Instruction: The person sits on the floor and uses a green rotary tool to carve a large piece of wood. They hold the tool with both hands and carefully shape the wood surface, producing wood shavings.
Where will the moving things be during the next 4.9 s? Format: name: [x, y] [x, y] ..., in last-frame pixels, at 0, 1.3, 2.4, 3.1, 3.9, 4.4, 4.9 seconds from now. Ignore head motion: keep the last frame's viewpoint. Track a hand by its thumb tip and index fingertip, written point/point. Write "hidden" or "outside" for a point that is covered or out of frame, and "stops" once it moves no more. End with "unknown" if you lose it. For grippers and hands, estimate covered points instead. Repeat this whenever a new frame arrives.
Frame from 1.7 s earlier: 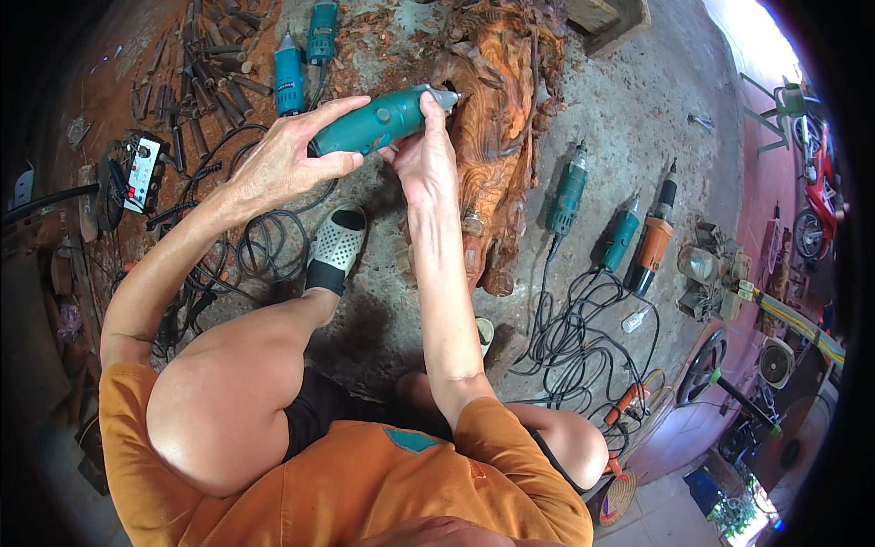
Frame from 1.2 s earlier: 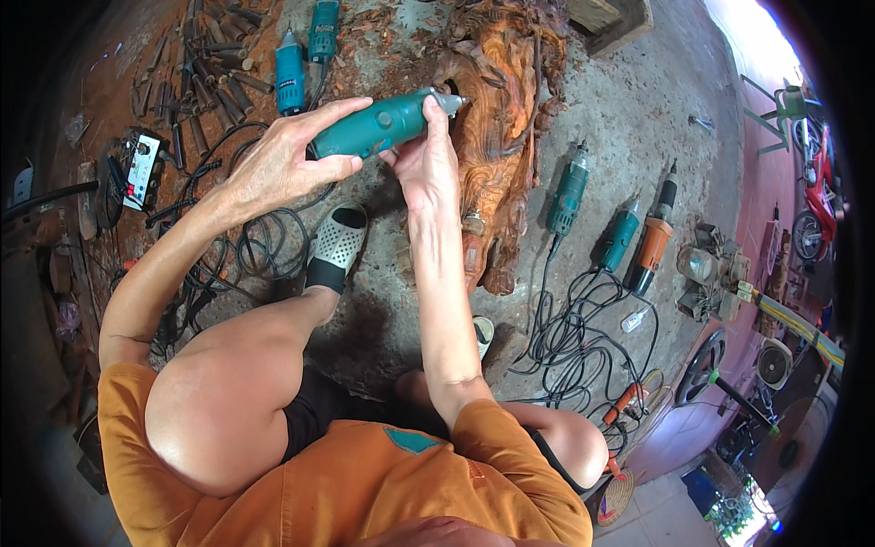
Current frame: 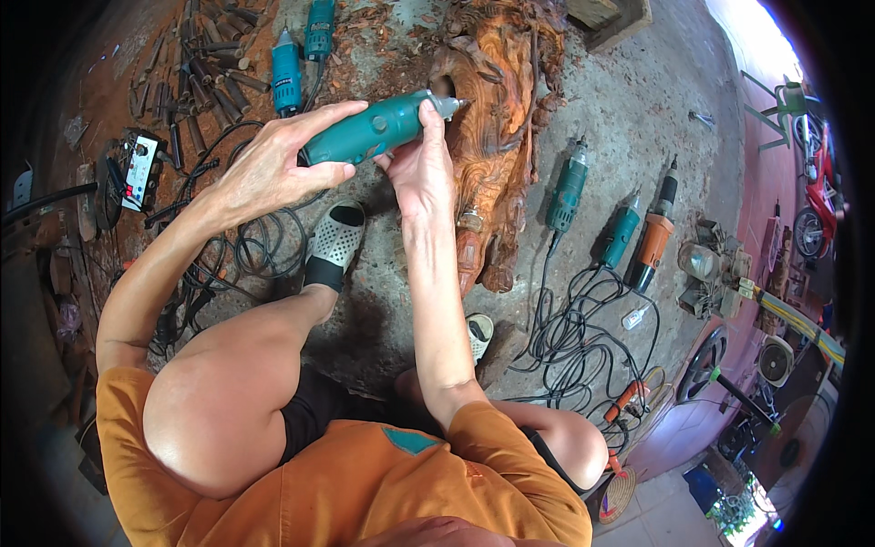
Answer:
green rotary tool: [377, 129] [377, 132] [368, 142] [371, 139] [367, 144] [361, 150] [359, 154]
left hand: [345, 175]/[362, 104] [345, 179]/[361, 107] [332, 191]/[353, 116] [336, 187]/[355, 112] [331, 194]/[356, 118] [324, 200]/[349, 123] [317, 205]/[348, 126]
right hand: [433, 101]/[407, 101] [433, 102]/[408, 102] [430, 115]/[403, 113] [431, 112]/[406, 110] [429, 119]/[403, 117] [425, 126]/[405, 122] [422, 132]/[404, 127]

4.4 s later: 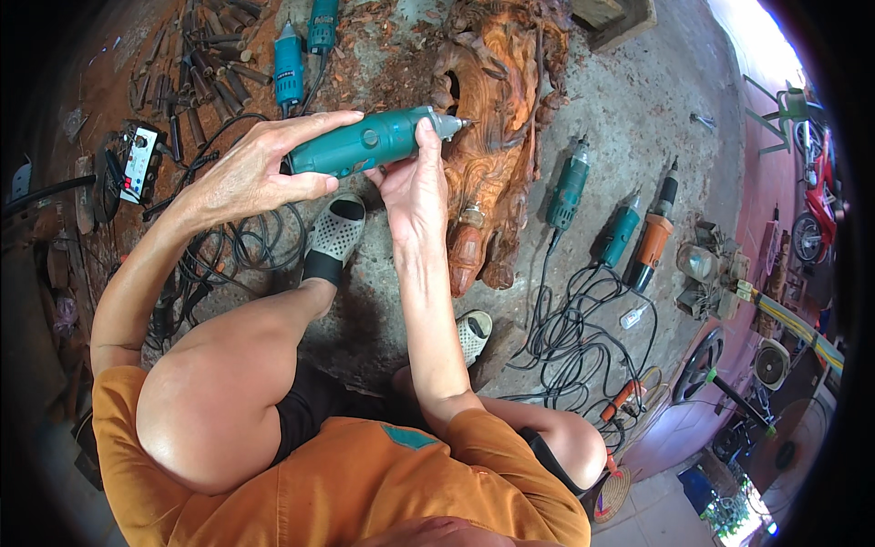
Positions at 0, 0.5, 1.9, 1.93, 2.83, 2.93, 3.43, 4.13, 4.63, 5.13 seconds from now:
green rotary tool: [365, 144] [363, 148] [374, 99] [374, 99] [382, 87] [383, 88] [381, 94] [381, 108] [380, 118] [377, 128]
left hand: [327, 193]/[354, 116] [319, 198]/[353, 119] [348, 136]/[358, 77] [349, 135]/[359, 76] [362, 122]/[367, 66] [361, 123]/[368, 67] [359, 132]/[369, 75] [355, 149]/[368, 85] [350, 164]/[371, 94] [341, 174]/[369, 102]
right hand: [430, 121]/[409, 117] [426, 126]/[407, 122] [426, 66]/[407, 72] [427, 65]/[407, 70] [431, 54]/[413, 61] [431, 56]/[413, 62] [433, 62]/[414, 67] [435, 78]/[417, 79] [439, 92]/[416, 91] [441, 104]/[417, 102]

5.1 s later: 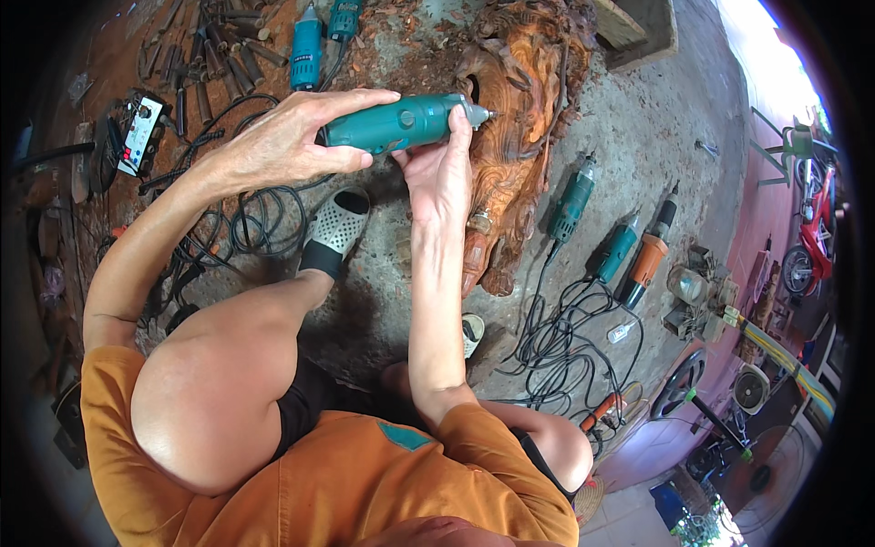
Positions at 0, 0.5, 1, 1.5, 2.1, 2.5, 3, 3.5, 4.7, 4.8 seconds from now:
green rotary tool: [399, 124] [393, 134] [389, 143] [385, 149] [384, 129] [404, 91] [412, 95] [413, 98] [406, 125] [407, 124]
left hand: [361, 168]/[396, 98] [348, 177]/[389, 104] [339, 184]/[383, 112] [333, 192]/[378, 119] [337, 169]/[376, 99] [373, 129]/[393, 69] [383, 130]/[404, 71] [382, 137]/[405, 74] [365, 167]/[401, 96] [366, 169]/[403, 99]
right hand: [465, 109]/[439, 103] [459, 121]/[435, 114] [459, 130]/[432, 120] [458, 140]/[426, 128] [454, 114]/[430, 108] [462, 69]/[443, 67] [469, 73]/[450, 71] [470, 79]/[450, 76] [468, 108]/[444, 101] [470, 109]/[445, 103]

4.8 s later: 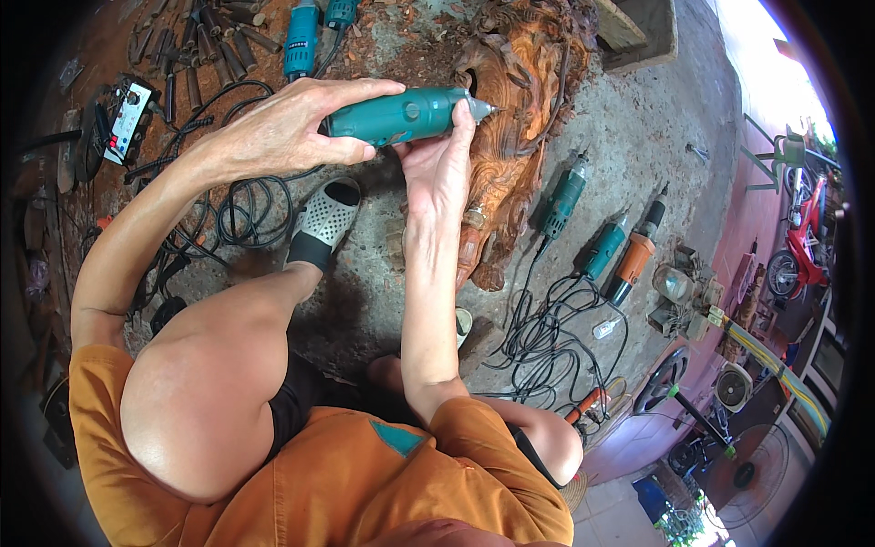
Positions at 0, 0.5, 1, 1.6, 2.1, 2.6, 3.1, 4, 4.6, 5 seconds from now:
green rotary tool: [403, 116] [386, 126] [397, 117] [402, 115] [398, 123] [391, 130] [385, 139] [384, 158] [398, 122] [403, 120]
left hand: [361, 161]/[401, 90] [343, 171]/[384, 95] [354, 161]/[392, 88] [363, 160]/[401, 88] [355, 169]/[394, 95] [344, 174]/[390, 99] [335, 183]/[381, 108] [330, 198]/[380, 124] [349, 162]/[393, 91] [356, 162]/[402, 92]
right hand: [468, 103]/[442, 95] [455, 114]/[427, 105] [463, 102]/[438, 95] [468, 102]/[442, 93] [465, 112]/[436, 101] [462, 120]/[433, 110] [459, 128]/[429, 117] [457, 153]/[426, 137] [468, 112]/[440, 102] [473, 111]/[444, 100]

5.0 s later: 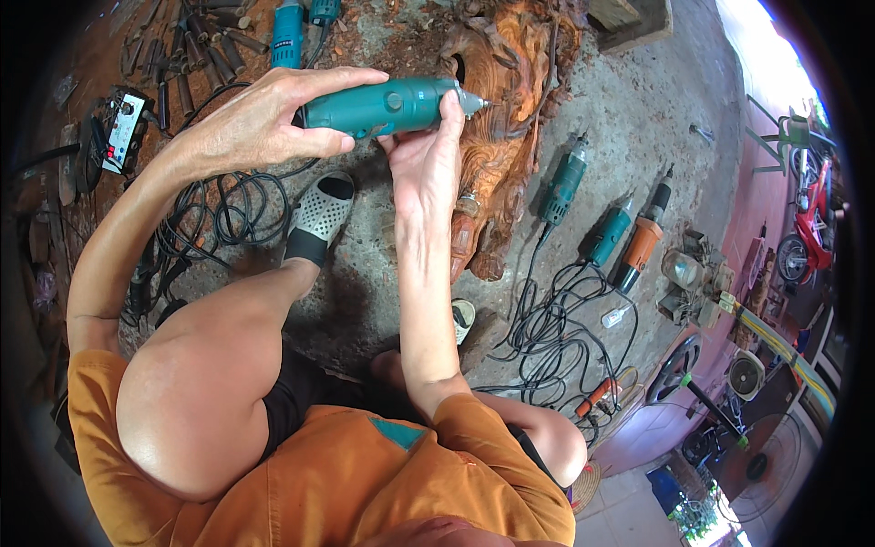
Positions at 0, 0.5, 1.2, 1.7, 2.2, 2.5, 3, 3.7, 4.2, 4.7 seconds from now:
green rotary tool: [386, 108] [374, 124] [380, 120] [382, 123] [373, 133] [371, 139] [368, 148] [378, 150] [390, 117] [393, 120]
left hand: [337, 153]/[382, 80] [323, 173]/[368, 94] [329, 169]/[372, 89] [329, 172]/[376, 91] [324, 186]/[367, 101] [321, 193]/[364, 105] [318, 200]/[362, 115] [325, 200]/[372, 117] [346, 164]/[382, 86] [348, 167]/[386, 89]
right hand: [459, 95]/[429, 86] [449, 110]/[418, 103] [451, 104]/[424, 97] [456, 108]/[424, 98] [450, 117]/[418, 108] [448, 125]/[417, 114] [446, 134]/[415, 119] [454, 139]/[421, 125] [463, 99]/[435, 93] [465, 104]/[435, 95]

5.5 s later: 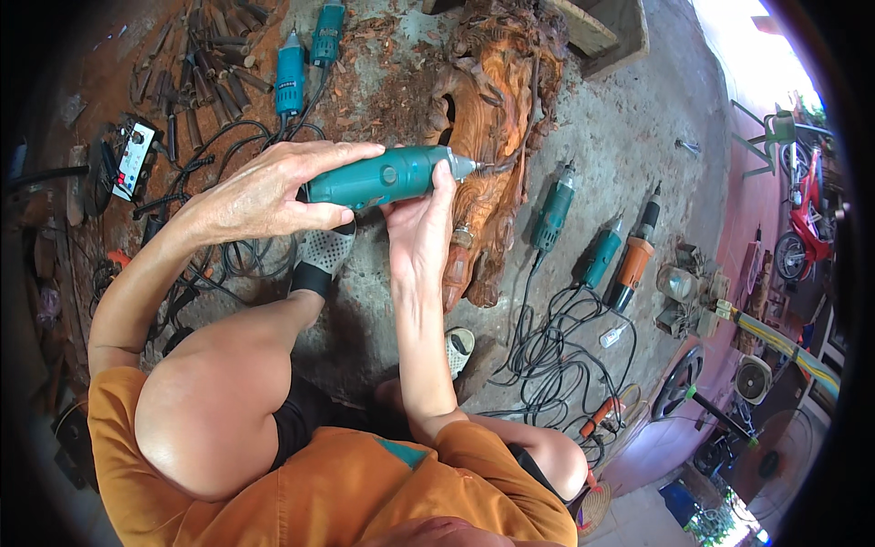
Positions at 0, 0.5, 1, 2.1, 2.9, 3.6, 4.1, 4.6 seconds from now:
green rotary tool: [383, 178] [326, 197] [326, 200] [315, 207] [319, 187] [339, 171] [343, 182] [344, 189]
left hand: [339, 222]/[378, 146] [296, 255]/[302, 170] [289, 252]/[301, 180] [280, 253]/[299, 185] [268, 231]/[304, 160] [276, 208]/[329, 141] [285, 225]/[333, 150] [288, 232]/[337, 159]
right hand: [448, 163]/[420, 151] [379, 171]/[365, 163] [372, 171]/[361, 171] [370, 182]/[358, 184] [384, 170]/[355, 167] [409, 163]/[366, 154] [411, 171]/[369, 162] [415, 174]/[372, 169]

